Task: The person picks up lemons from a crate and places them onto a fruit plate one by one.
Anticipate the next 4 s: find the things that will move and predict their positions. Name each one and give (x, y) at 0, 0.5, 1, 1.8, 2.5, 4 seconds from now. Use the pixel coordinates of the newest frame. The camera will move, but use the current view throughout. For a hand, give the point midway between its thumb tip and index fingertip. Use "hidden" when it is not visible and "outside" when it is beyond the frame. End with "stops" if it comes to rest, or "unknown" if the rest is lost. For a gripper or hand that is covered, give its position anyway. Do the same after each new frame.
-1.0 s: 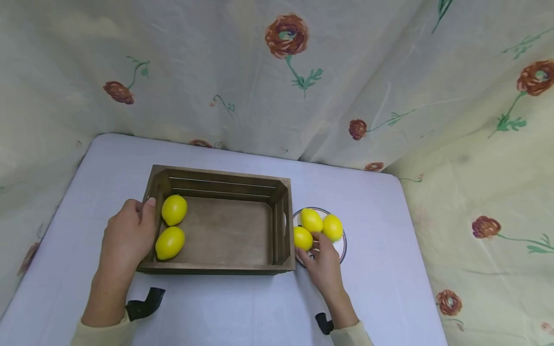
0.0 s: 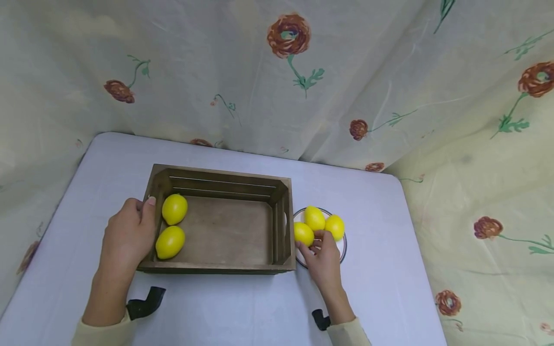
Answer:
yellow lemon: (171, 242) (171, 242) (171, 242) (171, 242) (171, 242) (170, 254)
right hand: (310, 233) (311, 234) (321, 227) (274, 204) (202, 211) (194, 246)

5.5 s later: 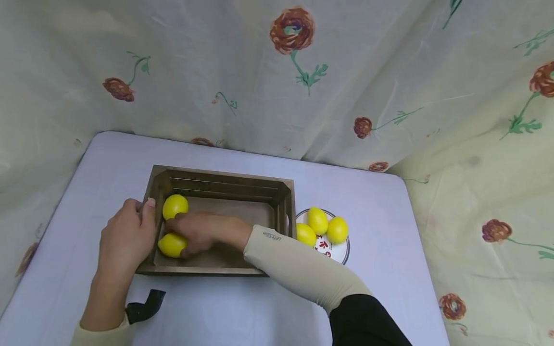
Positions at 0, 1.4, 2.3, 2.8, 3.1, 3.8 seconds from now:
yellow lemon: (172, 245) (172, 227) (175, 225) (176, 223) (179, 219) (200, 210)
right hand: (188, 240) (186, 223) (189, 222) (190, 219) (192, 215) (214, 209)

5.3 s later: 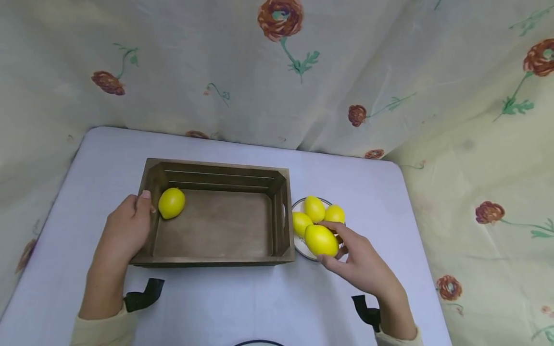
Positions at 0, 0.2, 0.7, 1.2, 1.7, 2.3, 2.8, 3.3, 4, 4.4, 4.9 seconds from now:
yellow lemon: (321, 241) (336, 240) (336, 244) (331, 245) (333, 244) (332, 243) stops
right hand: (322, 237) (335, 236) (335, 238) (333, 240) (335, 239) (338, 238) (339, 231) (322, 211) (224, 181) (190, 190) (179, 198)

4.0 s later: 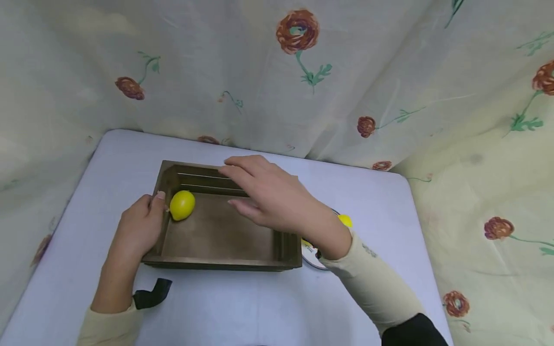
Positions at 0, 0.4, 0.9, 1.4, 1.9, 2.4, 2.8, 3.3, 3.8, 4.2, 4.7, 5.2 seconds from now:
yellow lemon: (182, 205) (182, 205) (180, 206) (187, 213) (193, 213) (194, 212) (192, 212) (188, 216) stops
left hand: (178, 199) (177, 198) (177, 198) (177, 197) (173, 198) (173, 200) (173, 200) (173, 201) (173, 202) (174, 200) (166, 200) (168, 201)
right hand: (237, 185) (202, 192) (190, 199) (193, 212) (199, 206) (204, 206) (202, 207) (199, 213) stops

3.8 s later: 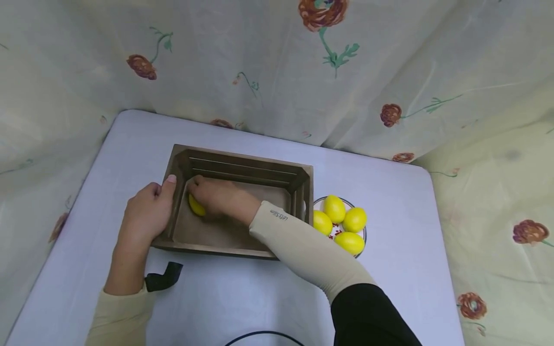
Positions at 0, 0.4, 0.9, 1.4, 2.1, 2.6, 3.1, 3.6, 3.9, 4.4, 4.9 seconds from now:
yellow lemon: (198, 204) (197, 204) (197, 203) (197, 203) (196, 196) (195, 193) (194, 192) (193, 190) stops
right hand: (211, 200) (210, 201) (209, 201) (208, 201) (208, 198) (208, 195) (207, 192) (205, 190) stops

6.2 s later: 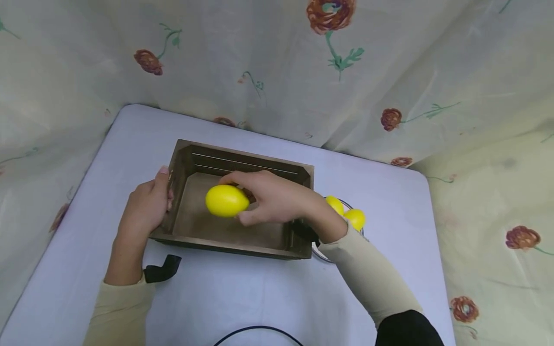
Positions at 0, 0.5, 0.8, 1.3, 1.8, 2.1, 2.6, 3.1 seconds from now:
yellow lemon: (226, 201) (273, 220) (307, 231) (336, 245) (334, 251) (331, 251) stops
right hand: (241, 200) (280, 218) (311, 231) (338, 242) (338, 247) (334, 248) stops

